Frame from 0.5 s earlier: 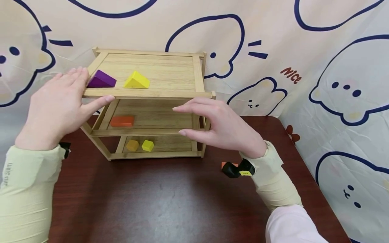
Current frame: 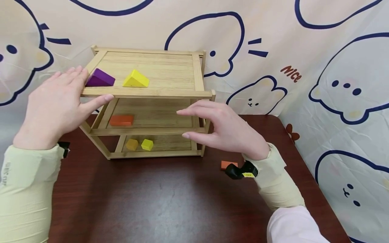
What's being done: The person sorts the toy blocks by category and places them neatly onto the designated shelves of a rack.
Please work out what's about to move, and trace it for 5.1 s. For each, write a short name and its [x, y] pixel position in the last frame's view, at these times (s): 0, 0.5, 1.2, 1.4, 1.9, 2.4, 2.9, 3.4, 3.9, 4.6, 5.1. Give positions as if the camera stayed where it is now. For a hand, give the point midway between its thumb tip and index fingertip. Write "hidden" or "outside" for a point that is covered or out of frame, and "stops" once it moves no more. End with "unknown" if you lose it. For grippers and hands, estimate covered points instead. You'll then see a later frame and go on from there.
right hand: [177, 126] [186, 136] [201, 141] [205, 142] [212, 145] [217, 150] [220, 155] [222, 162] [221, 166] stops

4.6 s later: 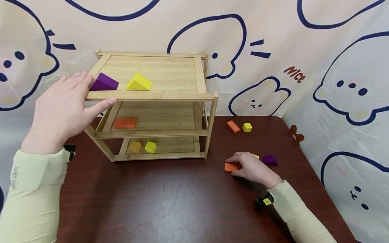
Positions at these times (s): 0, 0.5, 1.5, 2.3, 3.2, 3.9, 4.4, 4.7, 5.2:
orange rectangular block: [232, 167] [232, 167] [233, 163] [230, 162] [223, 161] [216, 163] [213, 162] [208, 161] [197, 160]
right hand: [225, 168] [225, 168] [225, 163] [222, 161] [215, 161] [208, 162] [204, 162] [199, 161] [189, 160]

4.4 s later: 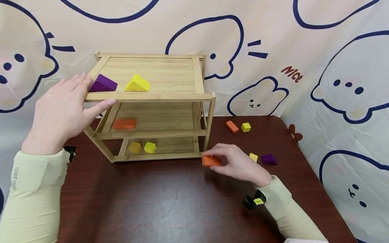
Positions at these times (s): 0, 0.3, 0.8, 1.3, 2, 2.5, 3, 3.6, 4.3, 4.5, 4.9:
orange rectangular block: [211, 161] [206, 160] [195, 159] [186, 156] [172, 151] [163, 144] [158, 131] [153, 119] [148, 118] [146, 120] [147, 122]
right hand: [203, 162] [198, 161] [188, 160] [179, 157] [164, 152] [155, 144] [148, 131] [144, 119] [140, 119] [139, 120] [140, 122]

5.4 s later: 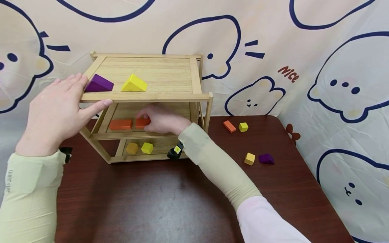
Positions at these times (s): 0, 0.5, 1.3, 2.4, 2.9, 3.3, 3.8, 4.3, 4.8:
right hand: [137, 124] [138, 125] [138, 121] [154, 147] [167, 154] [176, 155] [188, 152] [200, 150] [214, 143]

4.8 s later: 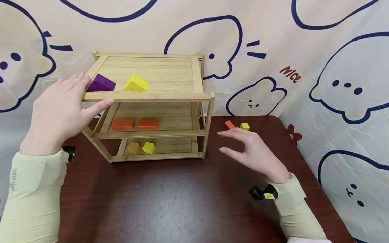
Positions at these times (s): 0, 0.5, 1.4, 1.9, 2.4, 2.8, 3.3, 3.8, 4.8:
right hand: [216, 143] [228, 137] [241, 134] [242, 140] [243, 148] [243, 154] [244, 156] [244, 156] [240, 154]

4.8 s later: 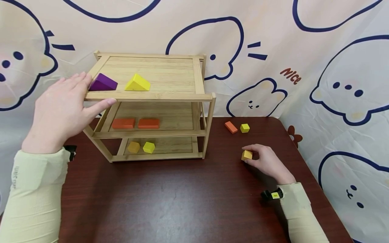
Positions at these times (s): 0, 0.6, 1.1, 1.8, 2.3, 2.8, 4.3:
golden yellow cube: [247, 156] [240, 157] [235, 157] [228, 159] [221, 161] [213, 164] [185, 168]
right hand: [240, 154] [233, 157] [229, 158] [222, 160] [215, 161] [207, 164] [178, 167]

